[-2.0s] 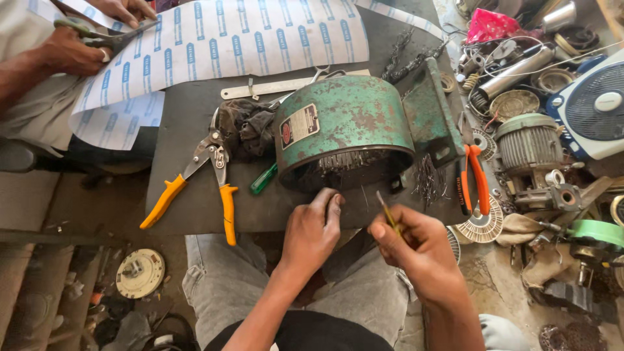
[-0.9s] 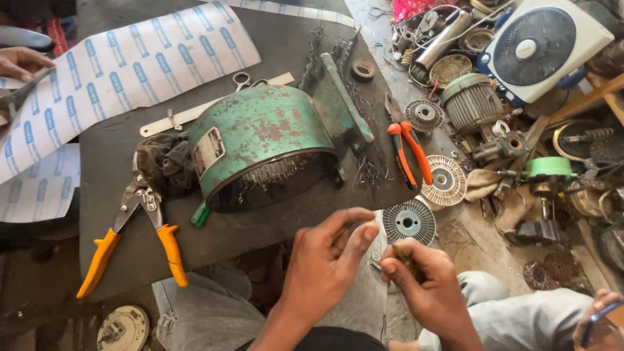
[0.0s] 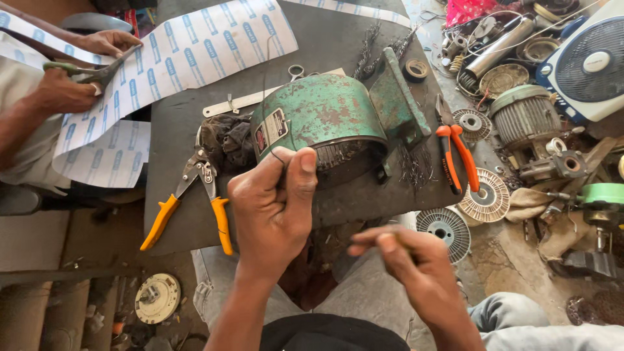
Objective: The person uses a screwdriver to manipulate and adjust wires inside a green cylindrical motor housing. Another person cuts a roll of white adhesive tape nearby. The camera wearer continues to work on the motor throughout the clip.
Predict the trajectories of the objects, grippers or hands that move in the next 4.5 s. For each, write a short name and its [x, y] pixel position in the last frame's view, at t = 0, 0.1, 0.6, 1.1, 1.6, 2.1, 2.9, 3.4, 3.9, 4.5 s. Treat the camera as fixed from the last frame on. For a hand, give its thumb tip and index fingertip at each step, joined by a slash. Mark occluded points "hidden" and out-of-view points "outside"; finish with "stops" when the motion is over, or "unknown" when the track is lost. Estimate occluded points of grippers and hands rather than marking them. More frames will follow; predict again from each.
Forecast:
small yellow screwdriver: [404, 248] [371, 255] [386, 307] [379, 328] [476, 297] [453, 181] [373, 313] [391, 297] [425, 235] [462, 170]
thin black wire strand: [277, 158] [285, 157] [282, 158] [298, 156] [339, 184] [288, 181] hidden hidden hidden hidden
left hand: [310, 150]/[303, 186] [312, 151]/[308, 183] [300, 160]/[299, 193] [316, 158]/[302, 197] [332, 173]/[332, 186] [293, 204]/[298, 222] [344, 283]/[334, 289] [324, 276]/[316, 273] [284, 243]/[282, 243] [305, 238]/[304, 234]
right hand: [384, 246]/[365, 246] [356, 259]/[340, 260] [360, 315]/[357, 310] [359, 320]/[351, 304] [455, 281]/[456, 261] [443, 179]/[449, 166] [368, 287]/[354, 257] [401, 298]/[367, 263] [502, 262]/[490, 238] [446, 158]/[446, 150]

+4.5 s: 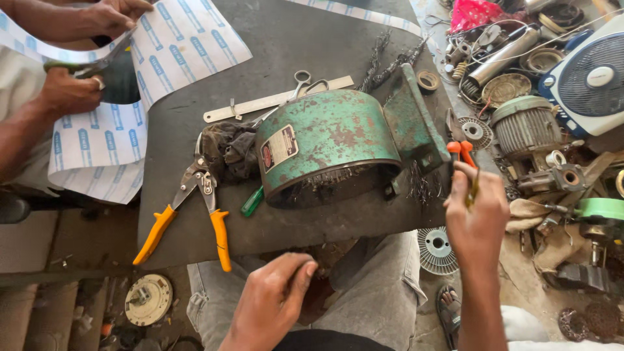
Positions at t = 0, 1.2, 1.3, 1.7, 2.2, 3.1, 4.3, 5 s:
small yellow screwdriver: [473, 188] [375, 222] [376, 213] [351, 211] [351, 207] [346, 208] [351, 215] [342, 212]
left hand: [312, 256]/[310, 252] [280, 240]/[295, 237] [282, 241]/[298, 239] [309, 236]/[319, 232] [333, 215]/[321, 185] [327, 214]/[316, 188] [327, 217]/[328, 189] [325, 211]/[324, 191]
right hand: [457, 176]/[457, 166] [365, 231]/[383, 209] [363, 223]/[384, 202] [345, 210]/[348, 194] [345, 208]/[348, 192] [343, 209]/[342, 196] [346, 216]/[346, 201] [334, 205]/[339, 193]

